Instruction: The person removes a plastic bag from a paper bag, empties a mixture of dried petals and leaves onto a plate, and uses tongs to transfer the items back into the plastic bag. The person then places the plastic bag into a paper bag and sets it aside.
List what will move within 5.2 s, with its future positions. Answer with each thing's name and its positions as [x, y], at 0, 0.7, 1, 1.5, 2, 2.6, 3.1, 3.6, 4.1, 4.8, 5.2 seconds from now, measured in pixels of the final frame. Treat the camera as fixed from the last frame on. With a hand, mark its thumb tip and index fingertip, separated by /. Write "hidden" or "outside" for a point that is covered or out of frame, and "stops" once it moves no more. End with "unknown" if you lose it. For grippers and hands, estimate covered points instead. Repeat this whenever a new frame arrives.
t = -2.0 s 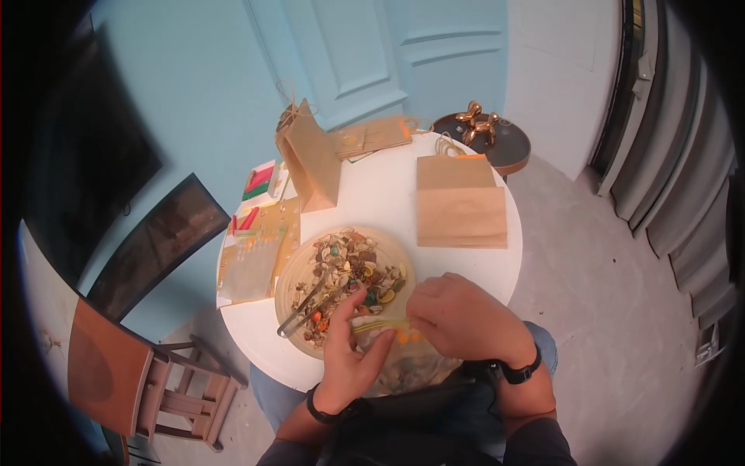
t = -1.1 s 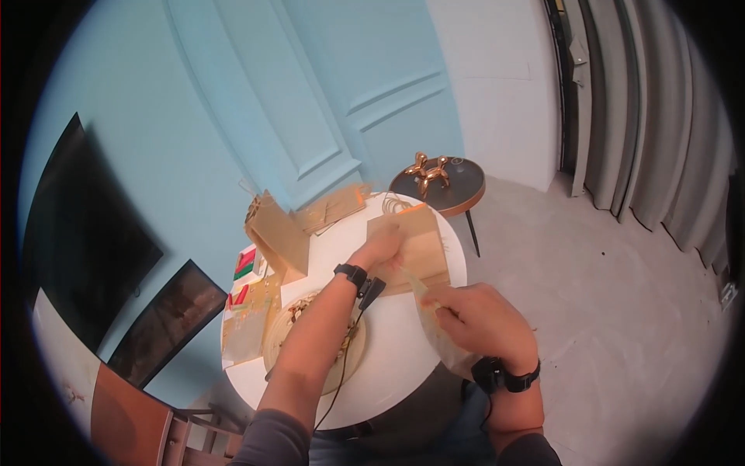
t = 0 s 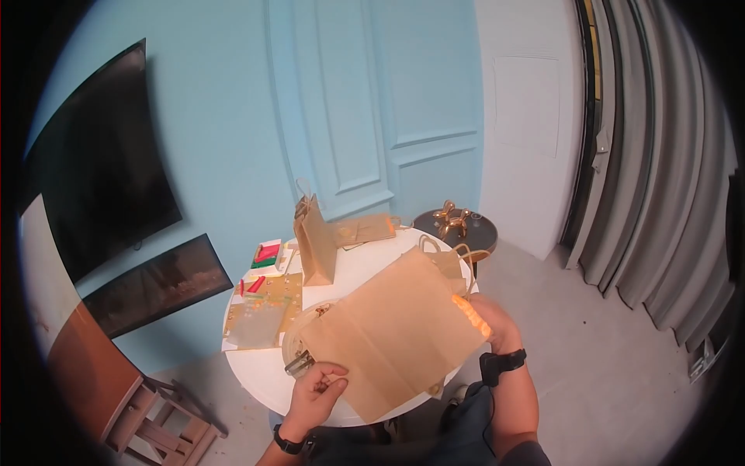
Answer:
filled zip bag with orange print: [497, 363] [504, 383] [483, 412] [504, 392] [497, 373] [477, 371] [497, 328] [527, 358] [478, 314] [451, 308] [451, 316]
brown paper bag with handles: [393, 332] [437, 346] [422, 345] [459, 337] [440, 331] [420, 319] [433, 340] [425, 334] [422, 343] [433, 354] [434, 361]
left hand: [346, 383]/[343, 373] [371, 393]/[361, 370] [455, 397]/[453, 343] [443, 380]/[410, 368] [441, 383]/[406, 366] [446, 385]/[433, 304] [433, 399]/[432, 314] [437, 363]/[430, 305] [429, 377]/[411, 289] [452, 376]/[424, 296] [432, 360]/[424, 313]
right hand: [455, 302]/[441, 308] [486, 325]/[496, 337] [481, 343]/[486, 348] [513, 328]/[524, 342] [501, 338]/[515, 357] [532, 289]/[531, 329] [515, 271]/[514, 296] [562, 320]/[568, 335] [519, 263]/[515, 288] [480, 265]/[472, 282] [472, 294]/[469, 296]

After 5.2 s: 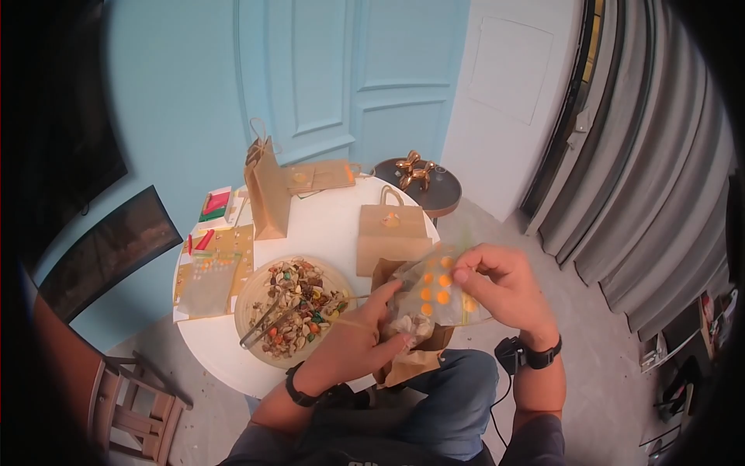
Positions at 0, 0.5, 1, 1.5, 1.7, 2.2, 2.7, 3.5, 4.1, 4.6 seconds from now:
filled zip bag with orange print: [431, 297] [427, 296] [426, 323] hidden hidden hidden hidden hidden hidden hidden
brown paper bag with handles: [410, 347] [409, 351] [430, 328] [411, 313] [406, 306] [403, 230] [297, 192] stops
clear zip bag with orange print: [207, 285] [207, 285] [207, 285] [207, 285] [207, 285] [207, 285] [207, 285] [206, 284] [275, 309] [380, 366]
left hand: [405, 342]/[395, 286] [406, 336]/[394, 285] [405, 335]/[403, 282] [404, 335]/[369, 261] [398, 359]/[379, 288] [263, 360]/[238, 329] [252, 358]/[228, 333] [226, 321]/[219, 306] [321, 414]/[316, 370] [345, 371]/[332, 353]
right hand: [457, 273]/[453, 274] [453, 307]/[449, 302] [457, 321]/[452, 306] [446, 373]/[468, 347] [410, 352]/[432, 337] [435, 224]/[437, 234] [299, 177]/[311, 186] [290, 232]/[307, 227] [313, 288]/[300, 290] [391, 354]/[380, 346]

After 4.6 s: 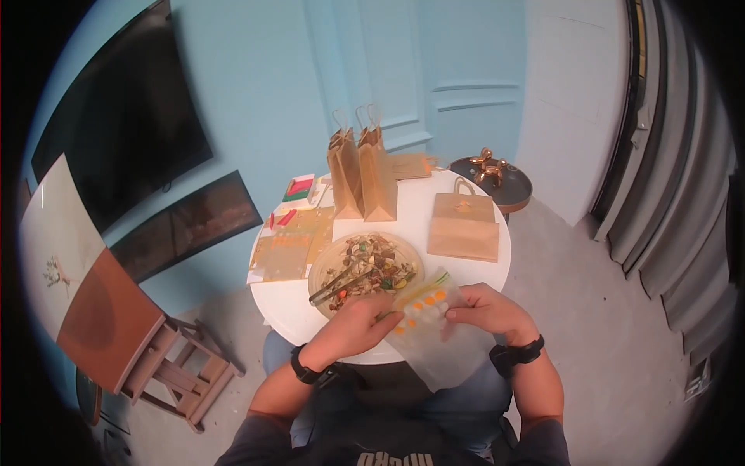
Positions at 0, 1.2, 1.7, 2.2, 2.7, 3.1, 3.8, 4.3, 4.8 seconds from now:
clear zip bag with orange print: [436, 330] [449, 293] [447, 285] [447, 275] [452, 274] [456, 278] [464, 277] [457, 281] [449, 280]
metal tongs: [338, 283] [350, 273] [337, 274] [354, 256] [360, 249] [341, 252] [366, 273] [336, 291] [323, 290]
left hand: [402, 322]/[394, 304] [355, 270]/[341, 277] [342, 275]/[330, 270] [353, 256]/[345, 252] [359, 252]/[351, 248] [340, 256]/[333, 254] [366, 278]/[363, 262] [335, 296]/[338, 278] [318, 301]/[323, 280]
right hand: [447, 312]/[439, 305] [461, 272]/[476, 276] [456, 260]/[472, 267] [459, 248]/[473, 257] [465, 246]/[478, 256] [470, 249]/[483, 259] [478, 246]/[489, 257] [471, 250]/[483, 260] [460, 249]/[473, 260]

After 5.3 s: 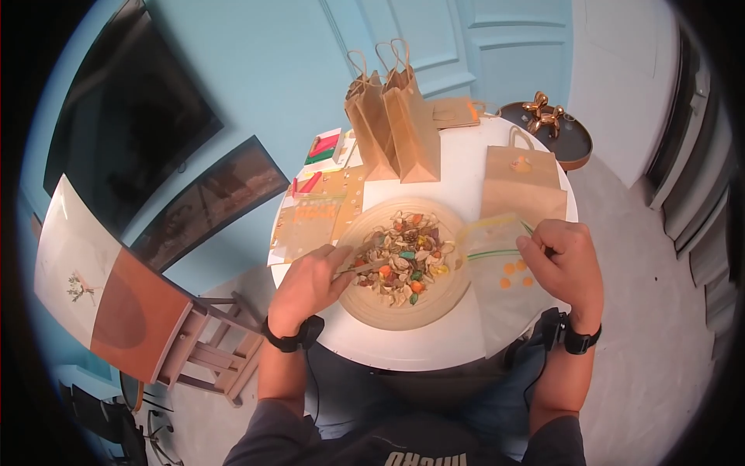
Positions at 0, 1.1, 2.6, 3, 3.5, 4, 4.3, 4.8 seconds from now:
clear zip bag with orange print: [503, 277] [475, 285] [475, 306] stops
metal tongs: [361, 259] [362, 260] [378, 254] [381, 264] [376, 257] [413, 268] [402, 261] [395, 252]
left hand: [351, 277]/[350, 254] [355, 272]/[346, 269] [371, 268]/[361, 270] [372, 279]/[364, 273] [366, 270]/[361, 267] [401, 289]/[398, 277] [397, 280]/[392, 258] [391, 262]/[382, 254]
right hand: [522, 242]/[539, 256] [488, 259]/[507, 268] [482, 287]/[503, 288] [480, 287]/[501, 288] [478, 286]/[499, 287] stops

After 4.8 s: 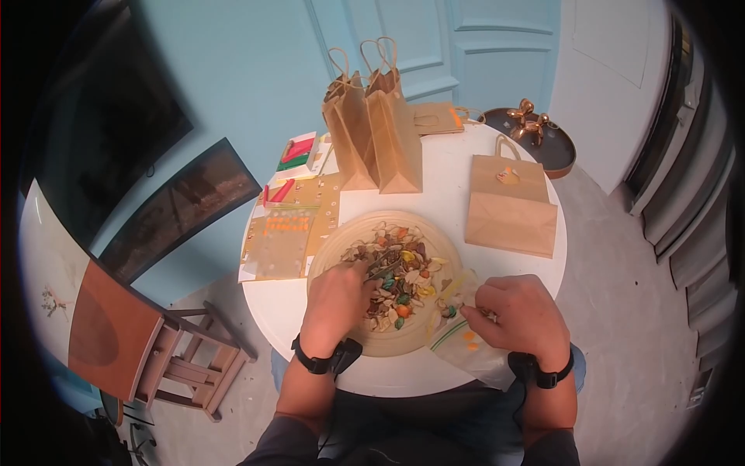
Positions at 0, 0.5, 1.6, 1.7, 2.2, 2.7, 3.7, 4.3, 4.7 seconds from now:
clear zip bag with orange print: [466, 332] [467, 331] [468, 333] [467, 333] [466, 333] [465, 333] [497, 317] [483, 319] [480, 319]
metal tongs: [376, 273] [404, 288] [360, 303] [353, 301] [360, 293] [358, 291] [335, 283] [375, 306] [364, 299]
left hand: [373, 284]/[362, 275] [388, 313]/[382, 292] [351, 313]/[345, 304] [349, 311]/[343, 301] [350, 308]/[345, 303] [345, 303]/[343, 297] [335, 302]/[328, 279] [372, 326]/[364, 308] [358, 312]/[349, 301]
right hand: [468, 311]/[491, 314] [470, 307]/[493, 310] [469, 308]/[493, 312] [469, 309]/[493, 312] [466, 310]/[491, 314] [466, 311]/[490, 315] [516, 297]/[541, 308] [501, 295]/[522, 305] [497, 297]/[520, 306]

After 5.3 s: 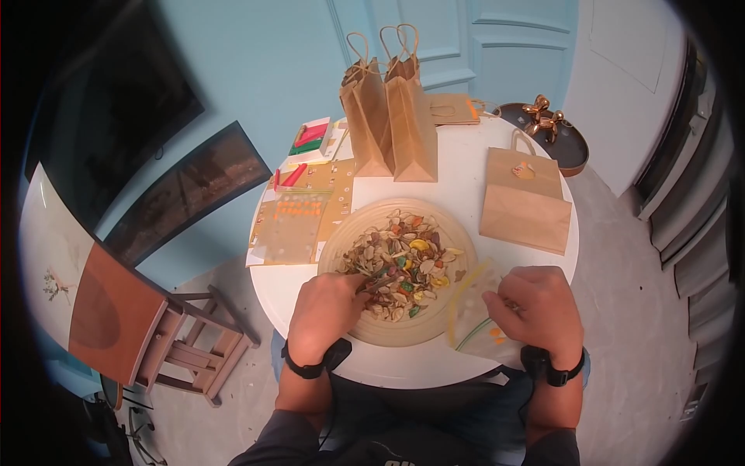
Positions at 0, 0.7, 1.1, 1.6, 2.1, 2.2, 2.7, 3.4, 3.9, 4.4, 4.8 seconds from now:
metal tongs: [375, 281] [438, 312] [334, 255] [370, 283] [366, 277] [364, 277] [432, 310] [353, 278] [364, 275] [383, 274] [403, 274]
left hand: [366, 295]/[360, 290] [419, 327]/[420, 301] [328, 269]/[318, 275] [368, 293]/[360, 289] [359, 290]/[357, 285] [356, 289]/[354, 285] [415, 327]/[412, 309] [354, 293]/[343, 279] [354, 292]/[350, 287] [373, 290]/[366, 286] [408, 297]/[401, 270]
right hand: [490, 296]/[513, 305] [478, 295]/[503, 303] [479, 296]/[505, 305] [471, 298]/[498, 305] [471, 299]/[498, 306] [472, 299]/[498, 307] [477, 296]/[503, 304] [478, 297]/[503, 305] [475, 297]/[501, 305] [476, 297]/[500, 305] [483, 296]/[505, 304]

